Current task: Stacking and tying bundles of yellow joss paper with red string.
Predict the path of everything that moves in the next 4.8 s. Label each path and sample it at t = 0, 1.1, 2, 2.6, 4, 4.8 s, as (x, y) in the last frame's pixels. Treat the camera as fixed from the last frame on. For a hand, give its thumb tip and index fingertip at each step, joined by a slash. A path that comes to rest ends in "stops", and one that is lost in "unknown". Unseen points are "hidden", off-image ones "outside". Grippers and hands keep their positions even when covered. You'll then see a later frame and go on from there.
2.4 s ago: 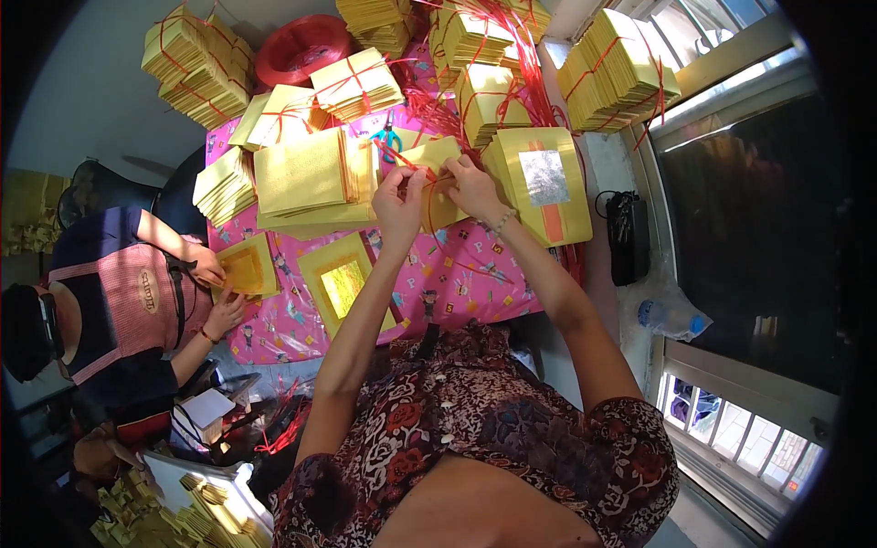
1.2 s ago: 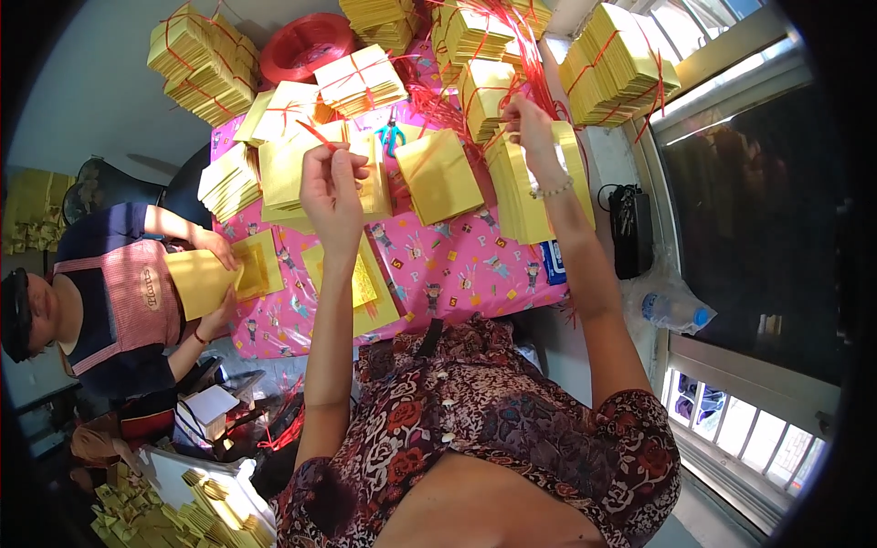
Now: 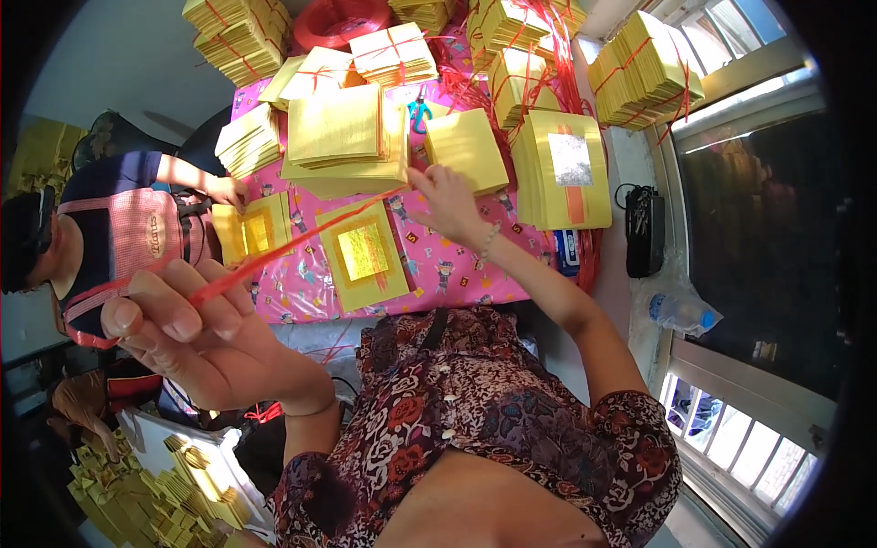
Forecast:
red plastic string: (281, 252) (295, 226) (383, 209) (348, 236) stops
stack of folded yellow joss paper: (467, 151) (467, 151) (467, 151) (460, 151) (471, 180) (441, 249)
left hand: (127, 346)/(127, 311) (244, 256)/(249, 249) (405, 228)/(370, 200) (442, 166)/(438, 161) (418, 187)/(424, 180) (384, 230)/(419, 224)
right hand: (415, 209)/(418, 166) (492, 166)/(513, 146) (470, 176)/(492, 172) (460, 181)/(488, 172) (461, 218)/(505, 188) (471, 244)/(473, 247)

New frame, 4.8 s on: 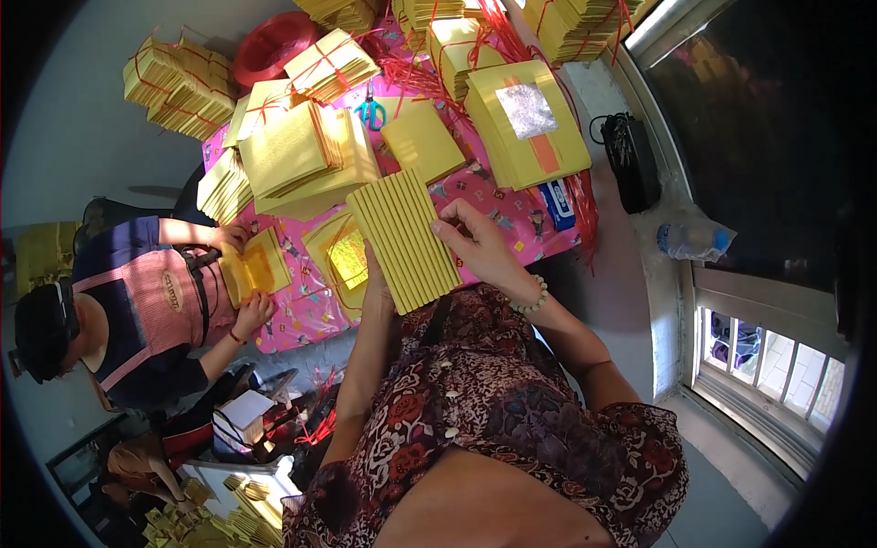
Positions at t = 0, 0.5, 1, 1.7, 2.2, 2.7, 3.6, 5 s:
right hand: (436, 226)/(440, 228) (434, 232)/(441, 228) (431, 238)/(443, 230) (429, 244)/(448, 224) (425, 251)/(450, 221) (427, 240)/(432, 227) (428, 231)/(435, 222) (417, 247)/(436, 219)

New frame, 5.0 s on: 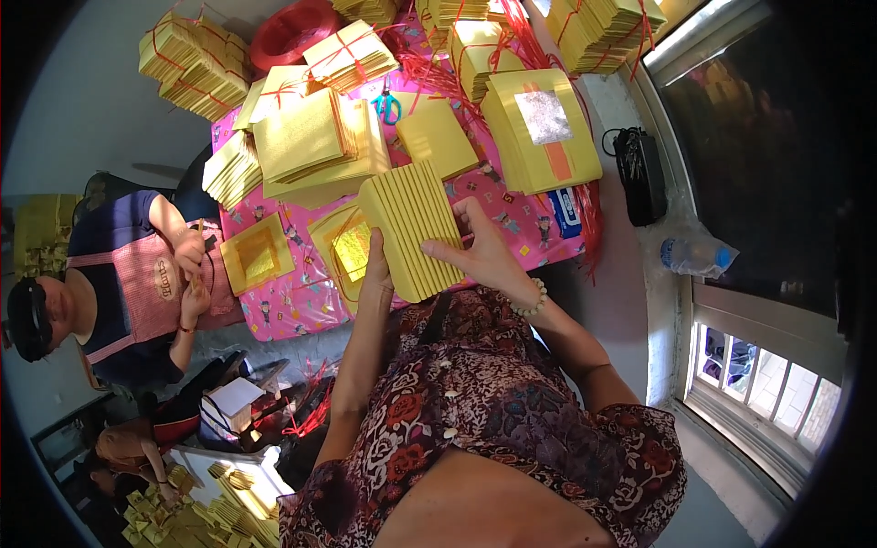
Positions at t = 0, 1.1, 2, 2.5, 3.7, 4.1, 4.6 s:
stack of folded yellow joss paper: (412, 230) (412, 228) (421, 242) (423, 236) (459, 247) (470, 239) (454, 241)
single folded yellow joss paper: hidden hidden (436, 201) (438, 146) stops
left hand: (368, 228)/(410, 211) (413, 232)/(404, 221) (385, 234)/(412, 228) (426, 243)/(409, 240) (424, 210)/(413, 201) (419, 227)/(430, 224) (440, 245)/(420, 220)
right hand: (428, 247)/(449, 220) (447, 238)/(455, 219) (464, 205)/(469, 193) (462, 143)/(470, 136) (477, 239)/(476, 210) (496, 239)/(496, 234) (482, 250)/(483, 256)

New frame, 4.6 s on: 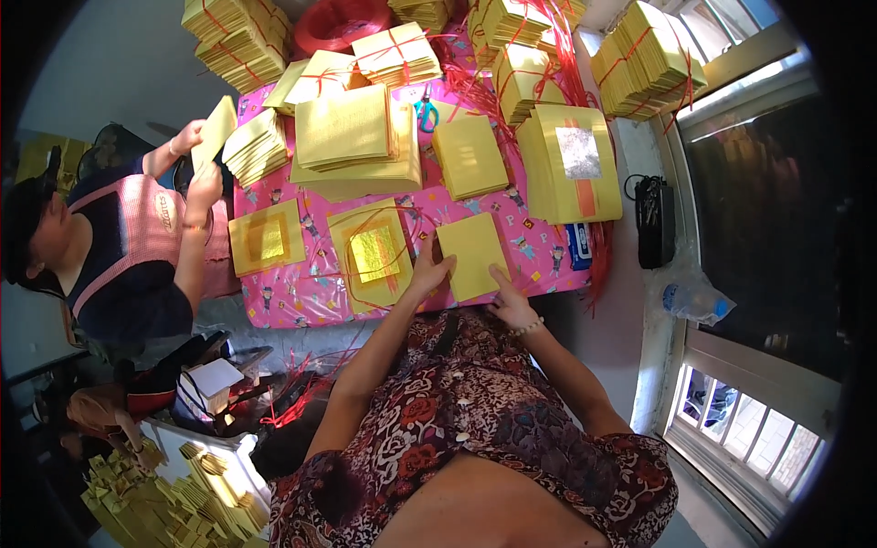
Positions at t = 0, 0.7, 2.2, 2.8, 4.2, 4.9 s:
stack of folded yellow joss paper: (473, 256) (488, 240) (488, 240) hidden hidden hidden
thick stack of folded yellow joss paper: (343, 126) (341, 127) (421, 239) (450, 269) (460, 252) (482, 254)
left hand: (452, 257)/(434, 229) (328, 162)/(340, 164) (380, 237)/(406, 220) (419, 243)/(444, 238) (437, 233)/(457, 233) (479, 252)/(454, 241)
right hand: (492, 267)/(490, 273) (348, 97)/(365, 99) (448, 284)/(472, 240) (486, 247)/(482, 238) (473, 250)/(491, 217) (498, 248)/(495, 236)

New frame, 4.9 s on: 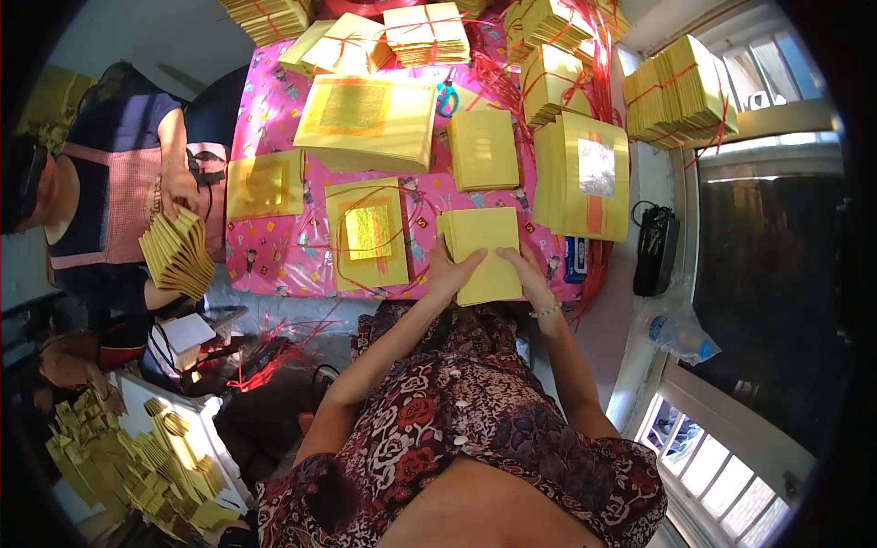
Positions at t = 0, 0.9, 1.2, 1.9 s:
red plastic string: (354, 208) (354, 208) (387, 191) (477, 262)
left hand: (480, 251)/(455, 234) (388, 208)/(375, 187) (381, 191)/(379, 178) (404, 173)/(404, 165)
right hand: (499, 250)/(498, 237) (492, 249)/(499, 236) (491, 251)/(500, 233) (440, 203)/(425, 194)

